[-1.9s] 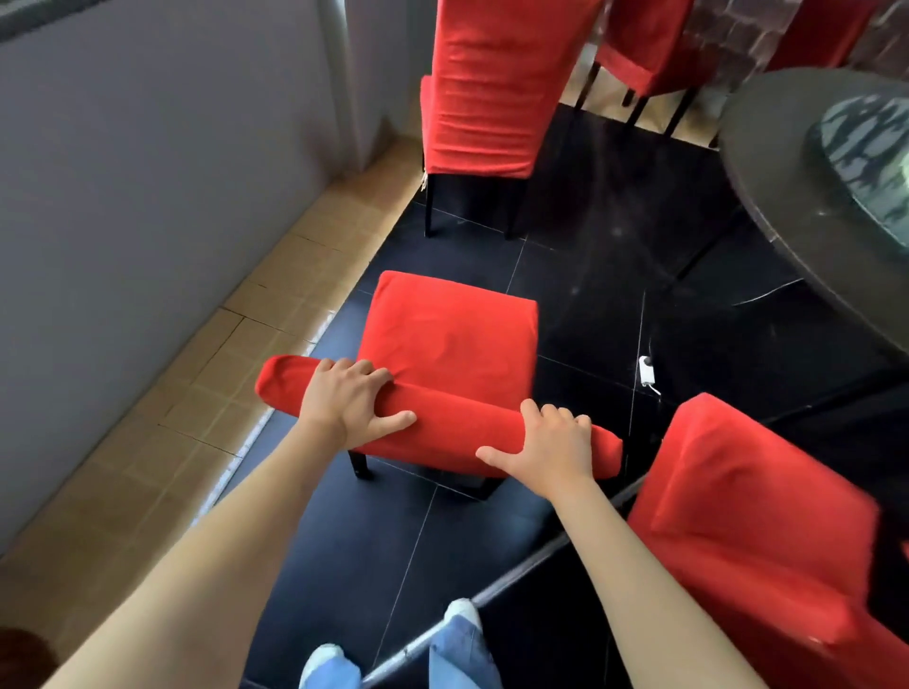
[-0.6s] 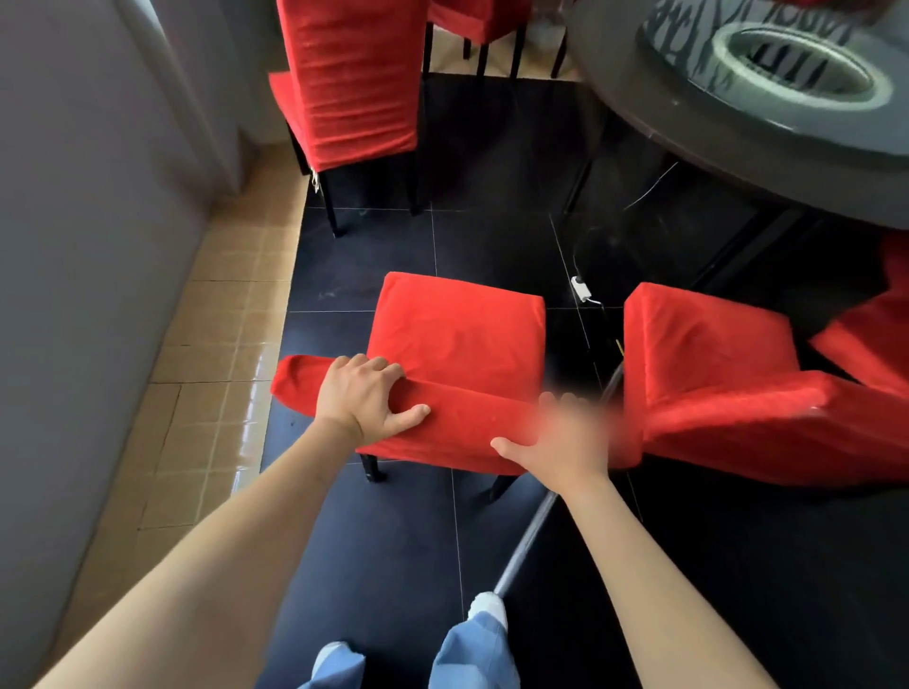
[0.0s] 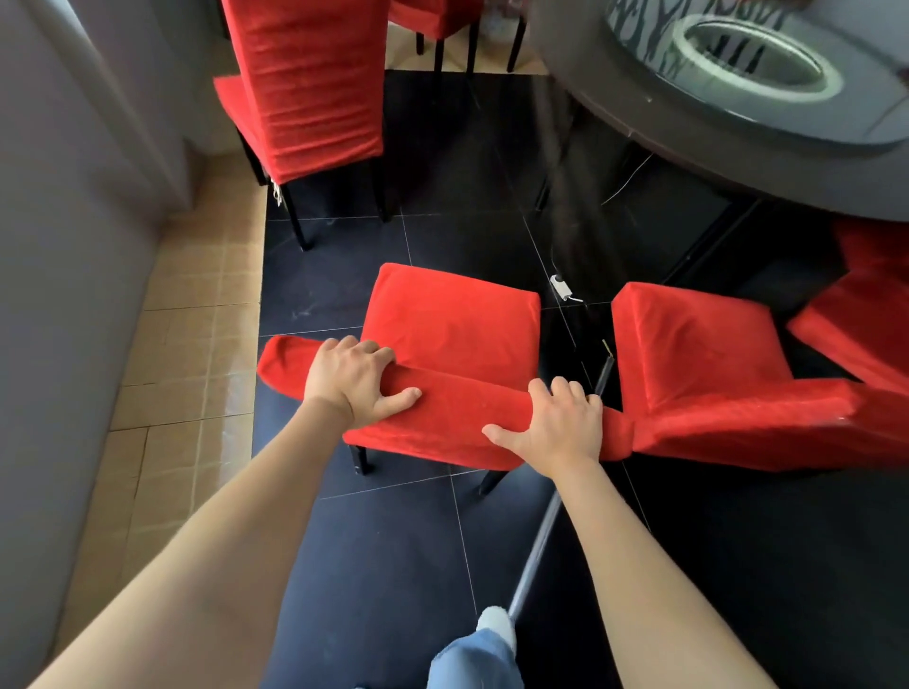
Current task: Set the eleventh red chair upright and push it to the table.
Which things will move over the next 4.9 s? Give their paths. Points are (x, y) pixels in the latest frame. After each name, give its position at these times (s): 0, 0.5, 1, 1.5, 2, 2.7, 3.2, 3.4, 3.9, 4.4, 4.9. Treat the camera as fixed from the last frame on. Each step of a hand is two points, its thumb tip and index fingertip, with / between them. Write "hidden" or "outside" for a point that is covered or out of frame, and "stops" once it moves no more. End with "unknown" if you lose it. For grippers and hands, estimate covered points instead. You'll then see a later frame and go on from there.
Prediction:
red covered chair: (447, 369) (455, 338) (453, 324) (451, 323) (456, 321) (470, 300) (474, 302) (475, 309) (486, 300) (501, 290) (497, 289)
left hand: (420, 388)/(389, 361) (438, 298)/(411, 287) (411, 264)/(394, 255) (365, 242)/(363, 235) (358, 223)/(362, 219) (386, 172)/(391, 175) (380, 169)/(386, 173) (375, 169)/(385, 174) (401, 162)/(405, 162) (432, 148)/(431, 151) (431, 143)/(428, 147)
right hand: (483, 422)/(534, 397) (494, 333)/(540, 323) (462, 302)/(514, 305) (407, 286)/(464, 303) (399, 276)/(447, 296) (422, 226)/(461, 248) (413, 222)/(447, 245) (408, 217)/(444, 248) (428, 192)/(466, 230) (459, 175)/(493, 213) (460, 174)/(498, 199)

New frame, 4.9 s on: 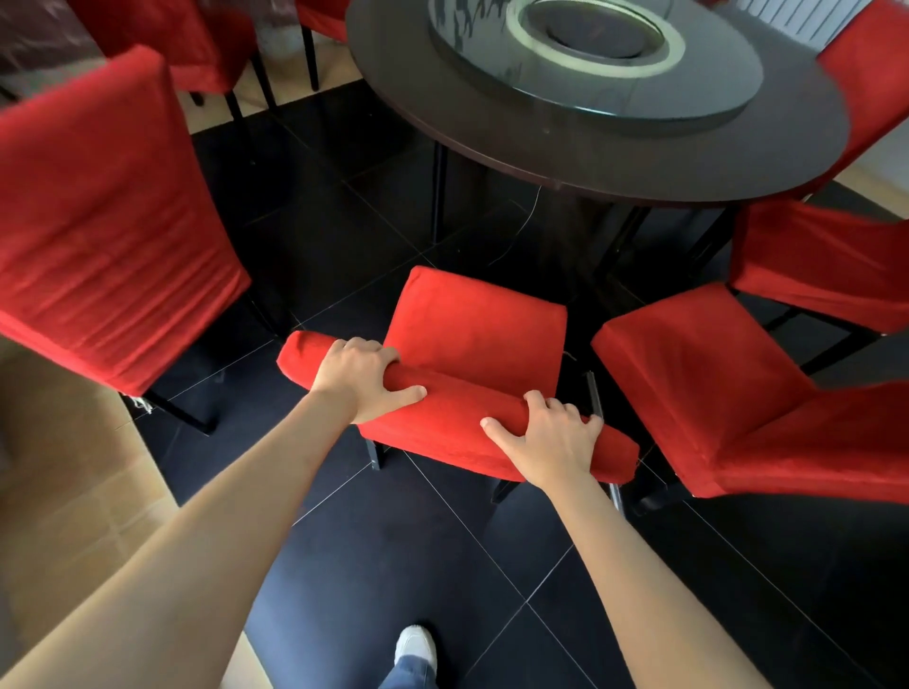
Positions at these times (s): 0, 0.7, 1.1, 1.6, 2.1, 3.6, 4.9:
red covered chair: (466, 376) (435, 371) stops
red covered chair: (111, 249) (111, 249) (111, 249) (113, 250) (128, 248) (169, 268) (179, 284)
left hand: (422, 385)/(397, 364) (135, 296)/(107, 284) outside outside (6, 147)/outside outside outside
right hand: (487, 414)/(530, 401) (280, 281)/(307, 247) (116, 212)/(149, 178) (40, 142)/(39, 77) (64, 123)/(89, 103) (53, 186)/(129, 154) (24, 225)/(131, 210)

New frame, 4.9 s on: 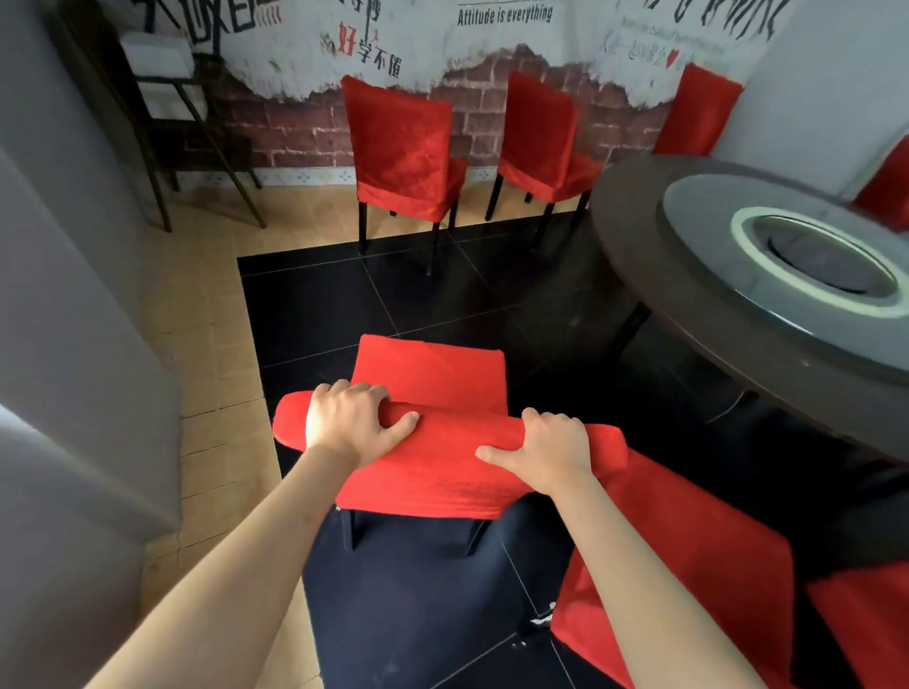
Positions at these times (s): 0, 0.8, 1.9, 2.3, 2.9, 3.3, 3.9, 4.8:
red covered chair: (438, 433) (410, 466) (309, 453) (314, 435) (357, 384) (404, 350) (416, 335) (374, 303)
left hand: (414, 408)/(385, 400) (394, 431)/(375, 415) (306, 409)/(314, 393) (319, 397)/(321, 382) (358, 352)/(361, 343) (402, 322)/(402, 317) (411, 310)/(410, 307) (379, 282)/(387, 279)
right hand: (477, 450)/(528, 430) (448, 495)/(518, 484) (340, 488)/(416, 510) (339, 471)/(416, 491) (382, 419)/(443, 439) (427, 379)/(480, 399) (434, 364)/(484, 390) (382, 330)/(427, 362)

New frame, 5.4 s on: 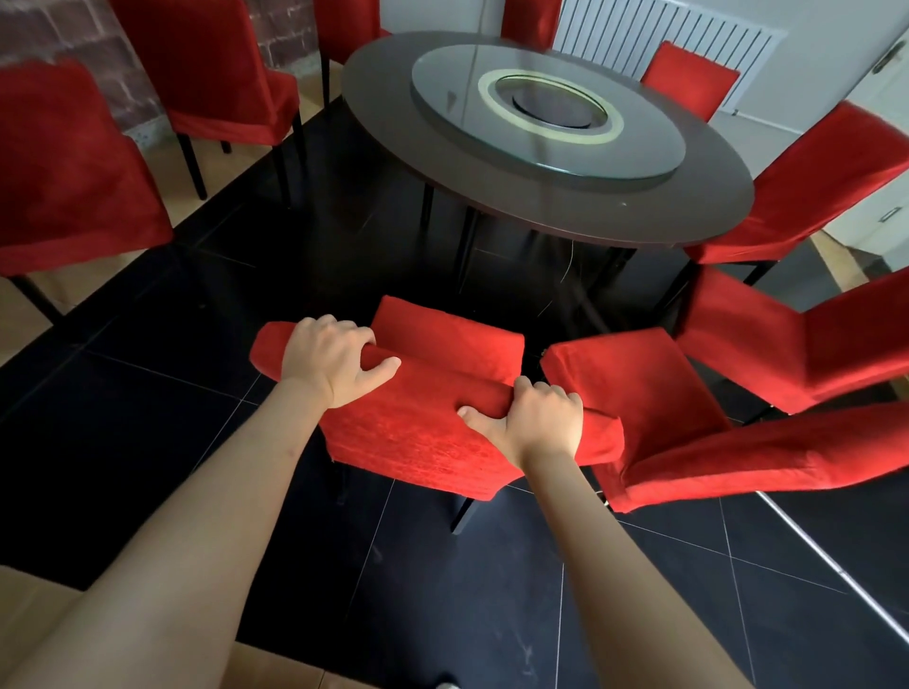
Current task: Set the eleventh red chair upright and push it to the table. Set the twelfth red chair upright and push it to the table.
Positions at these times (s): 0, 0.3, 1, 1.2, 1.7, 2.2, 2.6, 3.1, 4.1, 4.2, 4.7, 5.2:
red covered chair: (433, 401) (435, 393) (433, 395) (422, 380) stops
red covered chair: (68, 173) (68, 173) (68, 173) (68, 173) (68, 173) (68, 173) (68, 173) (68, 173) (32, 159) (32, 159) (43, 168) (51, 179)
left hand: (395, 354)/(367, 339) (396, 341)/(367, 329) (395, 330)/(367, 323) (371, 300)/(343, 295) (185, 258)/(163, 251) outside outside outside outside outside outside outside
right hand: (461, 410)/(519, 406) (458, 395)/(517, 394) (457, 381)/(500, 359) (444, 342)/(476, 307) (299, 261)/(314, 233) (98, 198)/(126, 168) (45, 149)/(75, 121) outside outside/(29, 93) outside/(30, 93) outside/(29, 106) outside/(7, 131)

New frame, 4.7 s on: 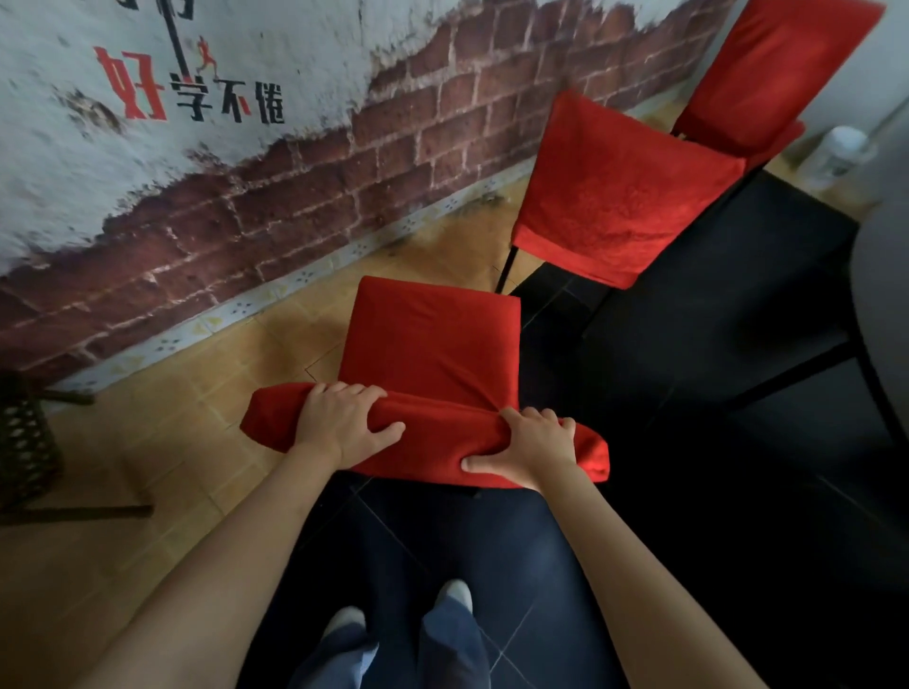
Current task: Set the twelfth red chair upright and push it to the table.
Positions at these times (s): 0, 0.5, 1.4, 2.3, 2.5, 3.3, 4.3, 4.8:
red covered chair: (430, 393) (442, 425) (434, 474) (403, 526) (394, 539) (392, 543) (499, 565) (579, 572)
left hand: (402, 420)/(382, 394) (381, 458)/(372, 422) (340, 490)/(349, 448) (260, 522)/(312, 476) (242, 525)/(303, 480) (253, 522)/(297, 485) (419, 554)/(442, 511) (548, 571)/(548, 525)
right hand: (459, 462)/(496, 418) (417, 528)/(479, 497) (338, 587)/(425, 582) (220, 625)/(317, 658) (190, 624)/(287, 669) (195, 622)/(287, 682) (384, 657)/outside (529, 675)/outside

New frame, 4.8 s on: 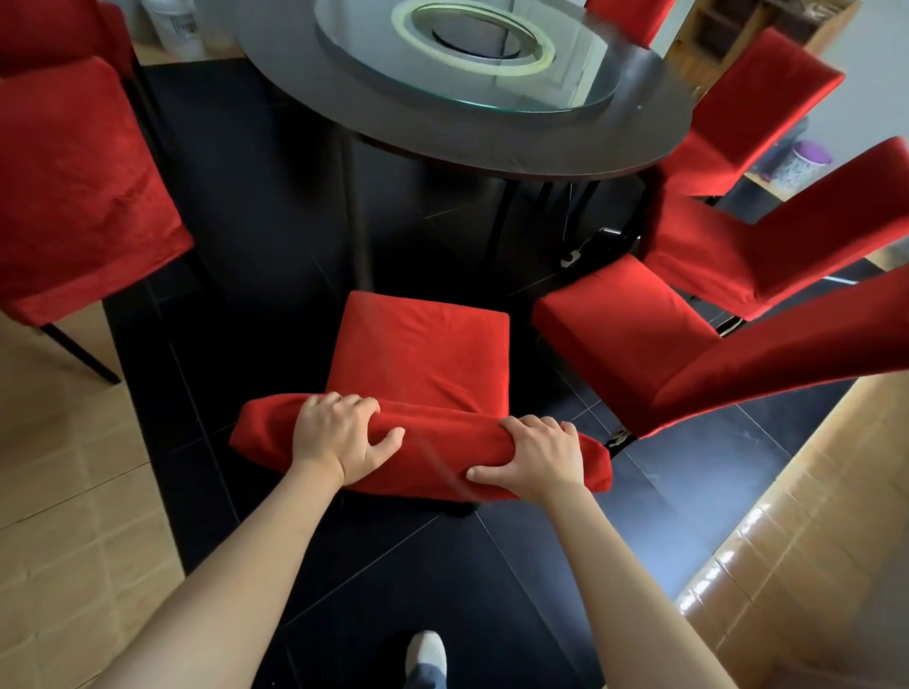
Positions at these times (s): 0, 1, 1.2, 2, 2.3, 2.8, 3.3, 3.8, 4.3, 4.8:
red covered chair: (422, 405) (454, 354) (455, 360) (439, 376) (439, 376) (439, 376) (439, 376) hidden hidden hidden
red covered chair: (78, 196) (78, 196) (78, 196) (78, 196) (78, 196) (78, 196) (78, 196) (78, 196) (48, 195) (46, 195)
left hand: (399, 424)/(370, 411) (429, 369)/(399, 361) (429, 370)/(397, 361) (264, 333)/(229, 306) (51, 295)/(16, 281) outside outside outside outside outside
right hand: (463, 468)/(499, 430) (489, 406)/(513, 376) (489, 406)/(514, 376) (393, 343)/(406, 296) (229, 293)/(247, 252) (29, 225)/(61, 185) (53, 131)/(57, 88) (16, 114)/(10, 67) (13, 109)/(26, 83) outside/(39, 102)

